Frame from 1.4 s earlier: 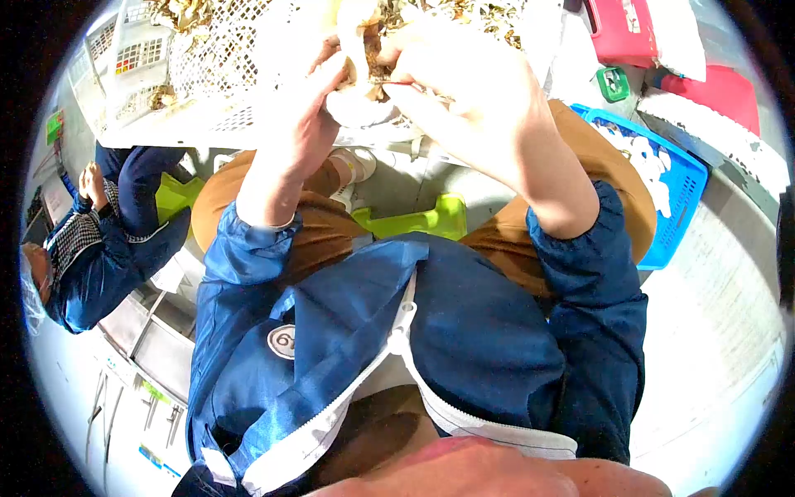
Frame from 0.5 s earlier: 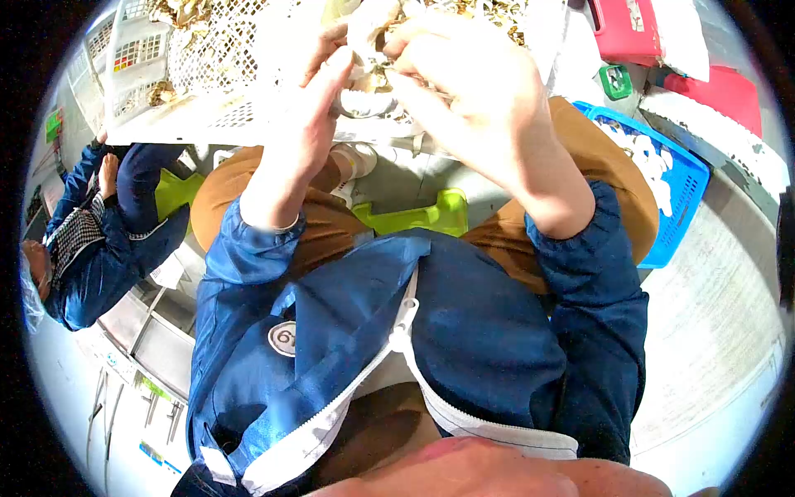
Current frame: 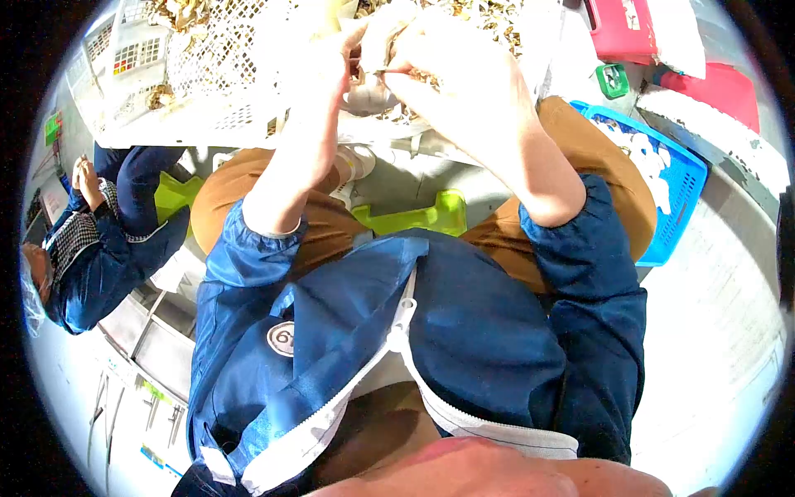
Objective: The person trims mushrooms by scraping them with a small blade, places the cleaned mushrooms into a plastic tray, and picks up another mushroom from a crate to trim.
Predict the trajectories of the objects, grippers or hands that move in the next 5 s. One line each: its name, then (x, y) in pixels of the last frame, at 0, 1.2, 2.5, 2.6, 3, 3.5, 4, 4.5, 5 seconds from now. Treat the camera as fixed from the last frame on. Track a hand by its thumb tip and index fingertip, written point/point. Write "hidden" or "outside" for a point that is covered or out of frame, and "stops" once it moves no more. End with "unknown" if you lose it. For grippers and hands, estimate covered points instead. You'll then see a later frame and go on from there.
small metal blade: (383, 72) hidden (371, 97) (367, 88) (415, 10) (418, 32) (413, 17) (390, 34) (426, 78)
large white peeled mushroom: (374, 62) (363, 69) (350, 74) (347, 71) (351, 70) (331, 68) (353, 71) (344, 72) (331, 63)
left hand: (332, 57)/(365, 27) (324, 50)/(353, 31) (289, 53)/(358, 24) (287, 51)/(350, 17) (292, 49)/(363, 38) (304, 44)/(354, 47) (321, 49)/(371, 66) (307, 54)/(353, 49) (294, 52)/(340, 41)
right hand: (395, 79)/(401, 67) (406, 75)/(409, 63) (390, 105)/(396, 92) (386, 101)/(391, 83) (451, 26)/(453, 17) (436, 40)/(446, 38) (441, 25)/(448, 23) (407, 44)/(413, 39) (452, 32)/(458, 30)

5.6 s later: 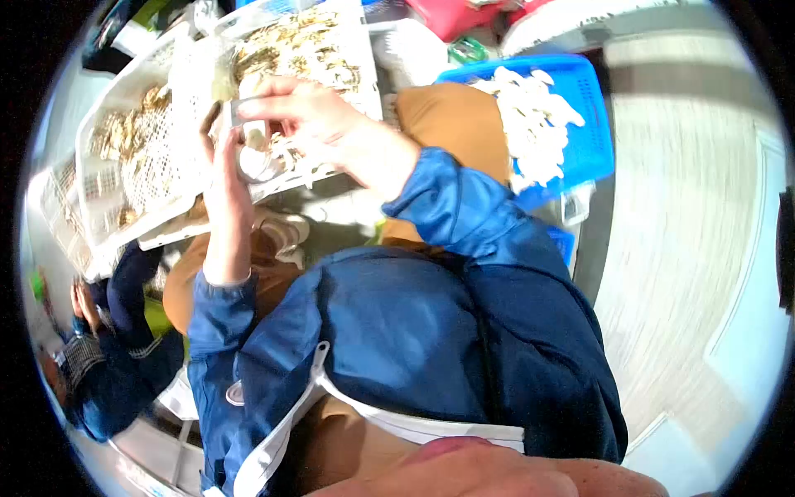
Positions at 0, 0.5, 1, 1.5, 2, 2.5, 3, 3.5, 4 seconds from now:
small metal blade: (246, 109) (587, 136) (544, 157) (191, 114) (206, 106) (199, 96) (197, 91) (197, 91) (206, 88)
large white peeled mushroom: (256, 147) (576, 140) hidden hidden hidden hidden hidden hidden hidden
small round mushroom: hidden hidden hidden hidden hidden (139, 125) (193, 101) (195, 104) (198, 106)
left hand: (221, 130)/(215, 105) (285, 150)/(301, 130) (209, 216)/(218, 195) (95, 218)/(97, 212) (140, 159)/(136, 165) (145, 128)/(139, 113) (201, 104)/(192, 91) (202, 107)/(193, 90) (182, 114)/(198, 91)
right hand: (247, 107)/(251, 107) (590, 137)/(586, 131) (543, 155)/(540, 158) (193, 119)/(201, 114) (208, 107)/(214, 105) (202, 99)/(213, 92) (204, 96)/(210, 85) (208, 87)/(207, 84) (210, 78)/(214, 79)

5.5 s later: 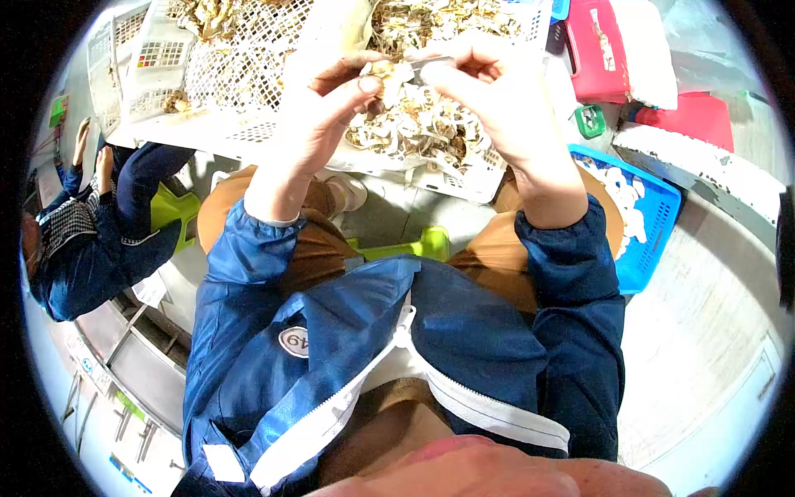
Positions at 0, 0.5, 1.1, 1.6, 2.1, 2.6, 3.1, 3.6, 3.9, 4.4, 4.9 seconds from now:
small metal blade: (424, 65) (409, 73) (410, 81) (432, 72) (406, 91) (409, 84) (411, 78) (437, 50) (409, 76) (421, 67) (410, 81)
small round mushroom: (386, 78) (385, 80) (383, 84) (373, 92) (385, 86) (391, 92) (385, 87) (383, 80) (386, 81) (393, 86) (384, 88)
left hand: (369, 85)/(380, 63) (377, 80)/(379, 59) (387, 94)/(388, 69) (357, 99)/(376, 63) (376, 89)/(387, 58) (378, 98)/(392, 65) (371, 84)/(390, 64) (355, 72)/(395, 57) (358, 74)/(394, 56) (368, 80)/(399, 61) (356, 70)/(395, 64)
right hand: (430, 71)/(425, 70) (419, 87)/(433, 84) (425, 89)/(422, 80) (439, 81)/(446, 81) (420, 101)/(434, 94) (422, 90)/(423, 79) (423, 93)/(430, 85) (434, 68)/(443, 64) (418, 87)/(427, 83) (433, 75)/(436, 74) (418, 94)/(423, 89)

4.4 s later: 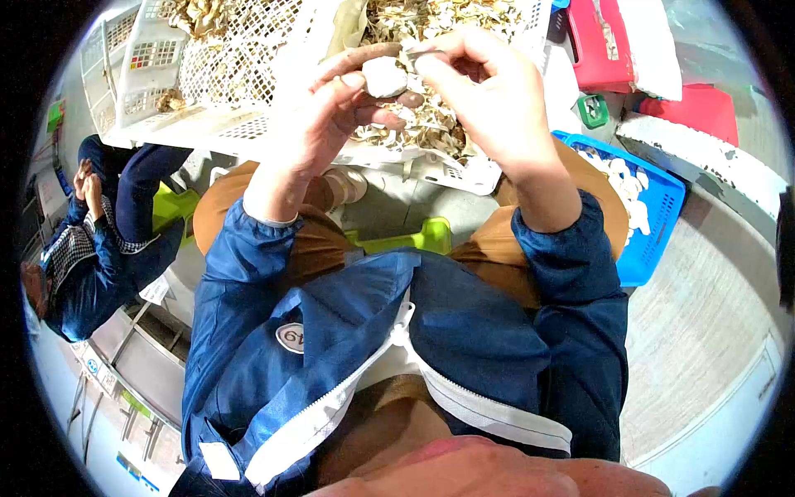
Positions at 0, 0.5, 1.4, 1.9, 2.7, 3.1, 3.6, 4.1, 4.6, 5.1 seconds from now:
small metal blade: (414, 56) (402, 72) (411, 45) (390, 41) (644, 178) outside (370, 26) (367, 32) (384, 25) (390, 24)
small round mushroom: (385, 77) (376, 79) (369, 77) (402, 91) hidden hidden hidden hidden hidden hidden
tiny mushroom piece: hidden hidden hidden hidden hidden (257, 9) (335, 28) (350, 36) (356, 34) (359, 36)
left hand: (358, 72)/(392, 51) (346, 61)/(388, 54) (375, 90)/(363, 48) (400, 118)/(390, 53) (219, 41)/(215, 42) (244, 13)/outside (335, 34)/outside (352, 45)/outside (347, 42)/(348, 19) (342, 43)/(349, 23)
right hand: (427, 64)/(430, 63) (410, 84)/(416, 79) (406, 49)/(418, 53) (407, 34)/(403, 38) (647, 178)/(643, 180) outside (381, 39)/(394, 27) (376, 41)/(380, 35) (382, 24)/(379, 26) (387, 25)/(387, 22)

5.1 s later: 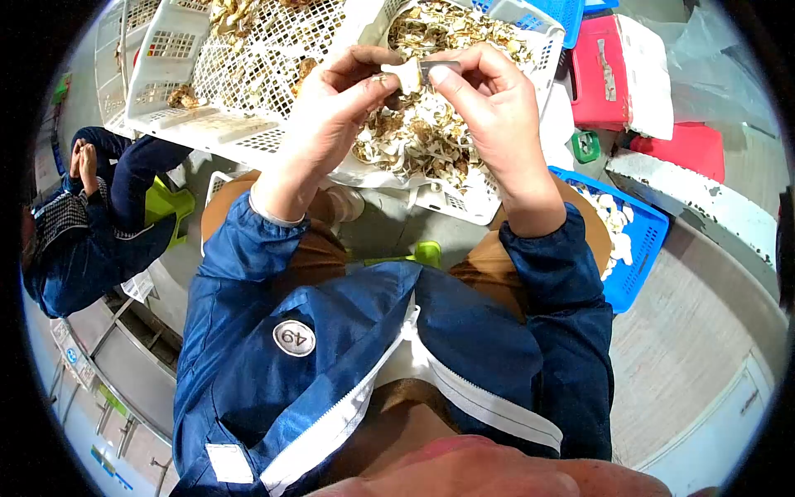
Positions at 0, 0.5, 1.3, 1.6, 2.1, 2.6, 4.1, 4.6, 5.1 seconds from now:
small metal blade: (436, 71) (440, 73) (425, 87) (417, 62) (578, 133) (646, 186) (448, 75) (425, 96) (430, 92)
tiny mushroom piece: (404, 76) (413, 77) (390, 93) (398, 94) hidden hidden hidden hidden hidden
large brown long-stemmed mushroom: hidden hidden hidden hidden hidden hidden (394, 97) (412, 123) (407, 120)
left hand: (389, 81)/(395, 59) (389, 70)/(409, 64) (385, 87)/(405, 80) (390, 118)/(407, 73) (429, 132)/(431, 107) (198, 34)/(198, 22) (375, 106)/(393, 44) (395, 140)/(401, 64) (386, 130)/(399, 67)
right hand: (434, 72)/(433, 68) (443, 73)/(443, 66) (428, 95)/(439, 94) (423, 63)/(426, 62) (441, 86)/(409, 88) (662, 178)/(655, 181) (455, 91)/(469, 84) (437, 108)/(444, 97) (442, 103)/(444, 96)

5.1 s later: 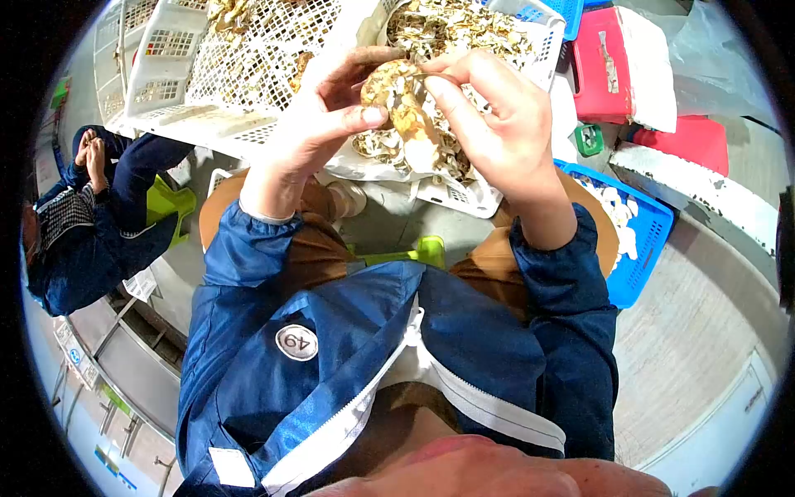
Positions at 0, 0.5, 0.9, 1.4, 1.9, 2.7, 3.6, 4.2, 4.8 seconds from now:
small metal blade: (426, 76) (452, 75) (436, 72) (425, 91) (449, 81) hidden (450, 78) (437, 79) (434, 88)
large brown long-stemmed mushroom: (404, 107) (376, 118) (367, 110) (387, 109) (357, 115) (396, 117) (372, 98) (362, 87) (370, 90)
left hand: (381, 117)/(395, 54) (362, 106)/(400, 61) (357, 92)/(395, 57) (378, 92)/(398, 65) (343, 89)/(394, 68) (387, 90)/(407, 80) (401, 110)/(401, 57) (377, 91)/(374, 44) (395, 101)/(379, 47)
right hand: (439, 87)/(441, 80) (456, 70)/(461, 79) (445, 83)/(459, 80) (437, 98)/(441, 94) (455, 90)/(462, 86) (429, 110)/(435, 101) (453, 91)/(465, 95) (442, 92)/(447, 84) (439, 100)/(440, 83)

